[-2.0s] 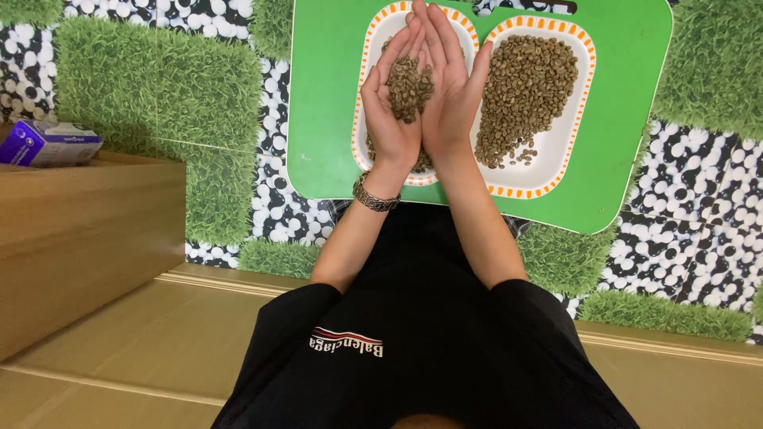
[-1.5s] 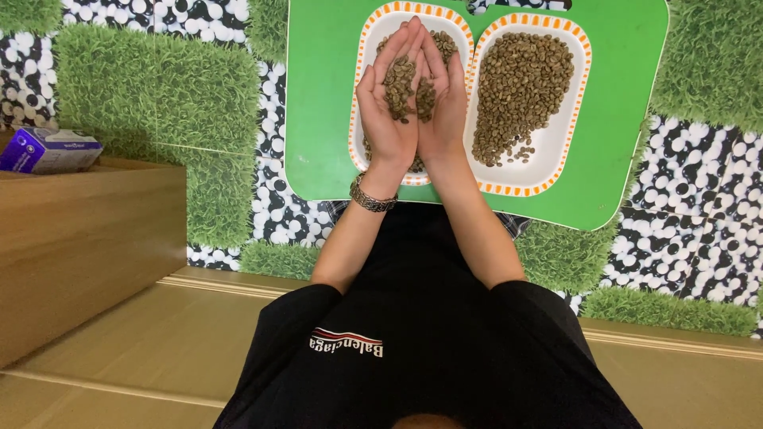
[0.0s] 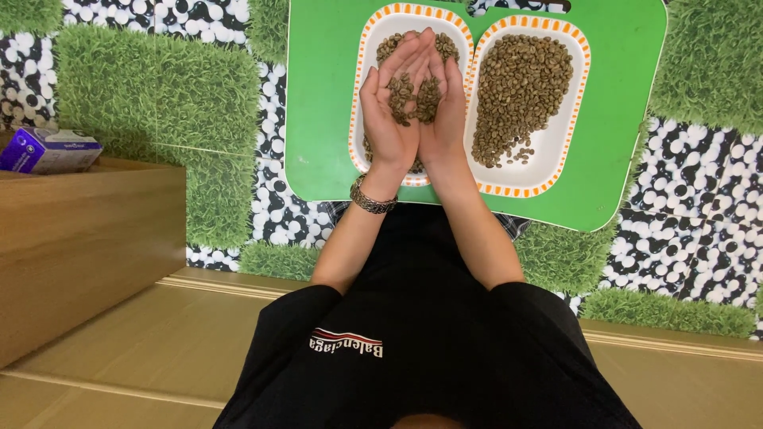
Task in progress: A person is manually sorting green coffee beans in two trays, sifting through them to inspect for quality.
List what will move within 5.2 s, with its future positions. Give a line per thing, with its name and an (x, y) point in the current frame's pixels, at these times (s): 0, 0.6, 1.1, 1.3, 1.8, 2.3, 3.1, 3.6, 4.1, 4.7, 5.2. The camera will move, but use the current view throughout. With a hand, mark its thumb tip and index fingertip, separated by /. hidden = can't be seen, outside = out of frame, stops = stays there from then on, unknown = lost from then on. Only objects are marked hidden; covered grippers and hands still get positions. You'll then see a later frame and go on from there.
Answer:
left hand: (374, 70)/(418, 39) (364, 71)/(388, 78) (372, 80)/(377, 115) (388, 80)/(388, 119) (427, 103)/(414, 118) (426, 109)/(421, 111) (425, 113)/(420, 114) (423, 111)/(419, 112) (457, 123)/(453, 122) (515, 143)/(522, 140) (469, 132)/(489, 117)
right hand: (452, 63)/(424, 40) (463, 57)/(452, 54) (512, 49)/(505, 91) (585, 49)/(566, 94) (607, 56)/(587, 104) (606, 59)/(585, 107) (608, 61)/(587, 105) (607, 63)/(587, 107) (595, 81)/(545, 102) (606, 106)/(549, 108) (537, 133)/(538, 125)

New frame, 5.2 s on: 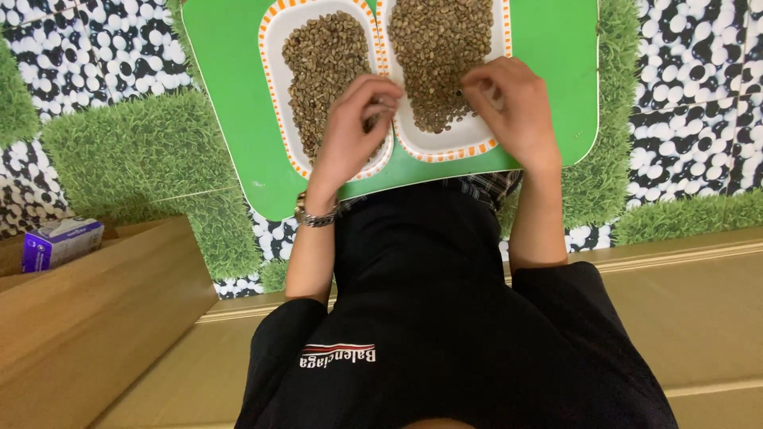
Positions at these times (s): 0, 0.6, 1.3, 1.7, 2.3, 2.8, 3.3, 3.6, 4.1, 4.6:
left hand: (392, 117)/(403, 96) (413, 120)/(428, 106) (428, 138)/(424, 131) (427, 128)/(431, 124) (331, 95)/(327, 101) (332, 106)/(328, 109) (329, 111)/(327, 112) (327, 112)/(325, 114) (328, 109)/(326, 114) (375, 111)/(371, 110)
right hand: (467, 91)/(464, 82) (460, 97)/(461, 89) (460, 100)/(463, 94) (457, 102)/(461, 88) (460, 90)/(463, 87) (399, 90)/(404, 89) (454, 111)/(453, 104) (450, 114)/(446, 102) (443, 110)/(447, 108) (422, 99)/(423, 95)

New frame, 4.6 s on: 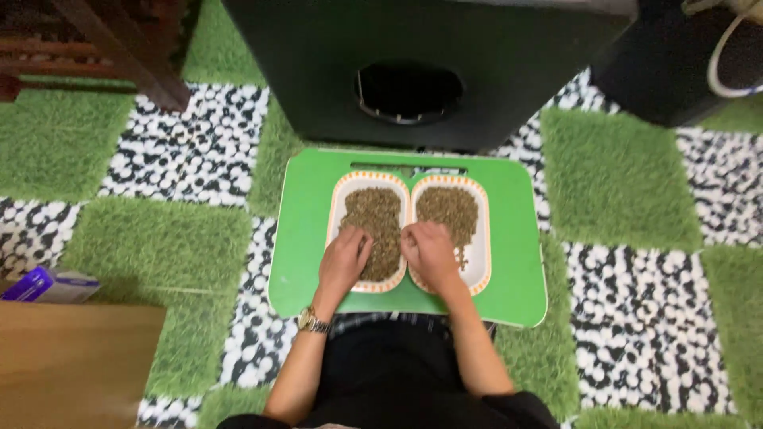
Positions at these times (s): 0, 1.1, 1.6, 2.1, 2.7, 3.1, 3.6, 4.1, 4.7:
left hand: (371, 243)/(367, 242) (359, 226)/(356, 227) (358, 230)/(356, 227) (346, 237)/(345, 223) (337, 242)/(333, 231) (333, 242)/(330, 223) (335, 240)/(337, 234) (335, 239)/(337, 238) (342, 240)/(346, 237)
right hand: (404, 241)/(405, 239) (381, 248)/(385, 245) (376, 229)/(372, 215) (357, 233)/(352, 217) (347, 236)/(348, 234) (352, 236)/(348, 226) (393, 235)/(392, 230) (416, 242)/(419, 238) (409, 245)/(409, 242)

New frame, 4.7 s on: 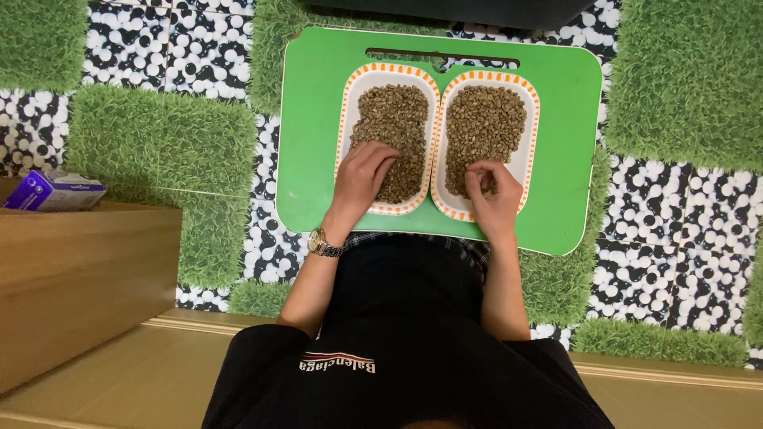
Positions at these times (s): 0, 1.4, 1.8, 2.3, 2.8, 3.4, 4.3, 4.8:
left hand: (394, 157)/(400, 154) (398, 156)/(405, 147) (404, 149)/(411, 144) (401, 153)/(404, 151) (407, 148)/(407, 143) (407, 148)/(402, 149) (455, 179)/(459, 175) (462, 172)/(469, 165)
right hand: (468, 173)/(469, 170) (474, 170)/(471, 168) (472, 171)/(470, 168) (470, 173)/(470, 170) (471, 171)/(470, 167) (466, 173)/(466, 168) (453, 187)/(460, 174) (461, 180)/(466, 171)

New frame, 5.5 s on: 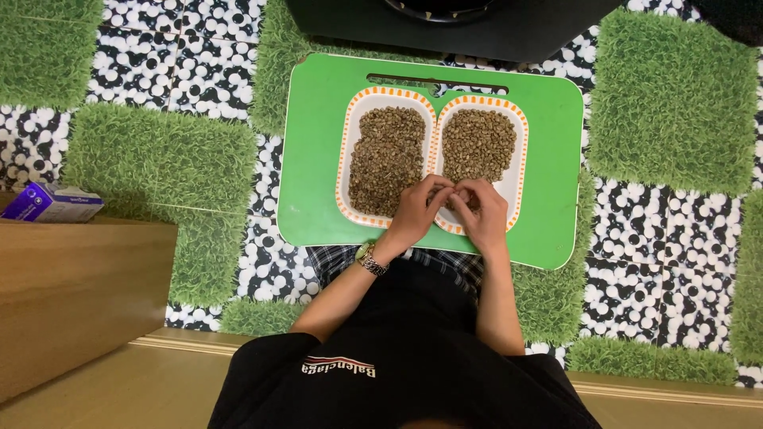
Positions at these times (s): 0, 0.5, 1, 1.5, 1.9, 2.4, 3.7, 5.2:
left hand: (447, 188)/(453, 185) (453, 194)/(457, 189) (457, 198)/(464, 194) (398, 171)/(380, 139) (388, 167)/(390, 158) (389, 150)/(392, 143) (443, 198)/(449, 200) (388, 176)/(388, 160)
right hand: (449, 194)/(455, 188) (463, 186)/(464, 187) (465, 185)/(464, 189) (467, 186)/(464, 190) (465, 188)/(462, 193) (463, 188)/(461, 190) (445, 198)/(456, 195) (405, 184)/(410, 164)

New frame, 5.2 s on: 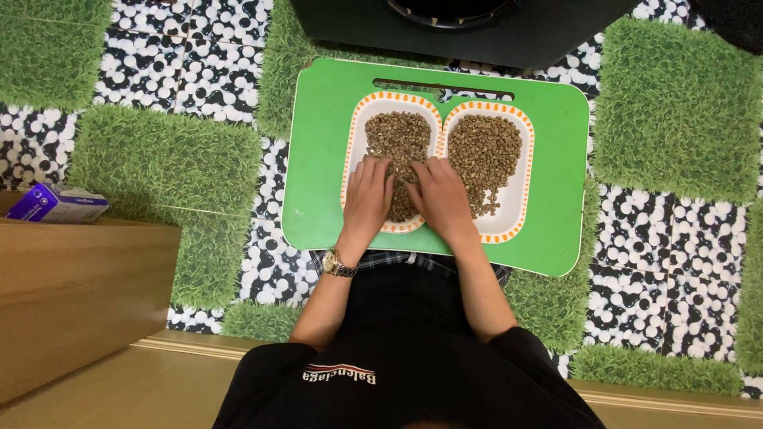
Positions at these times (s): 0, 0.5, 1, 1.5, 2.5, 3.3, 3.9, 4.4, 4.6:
left hand: (392, 176)/(393, 161) (390, 178)/(394, 164) (390, 176)/(396, 163) (389, 175)/(393, 167) (388, 176)/(392, 170) (395, 176)/(398, 171) (442, 185)/(451, 177) (455, 191)/(461, 188) (455, 191)/(460, 189)
right hand: (409, 185)/(414, 165) (397, 180)/(400, 167) (398, 179)/(398, 165) (396, 175)/(396, 166) (395, 174)/(391, 168) (399, 176)/(393, 171) (445, 184)/(443, 178) (463, 188)/(459, 182) (464, 188)/(459, 182)

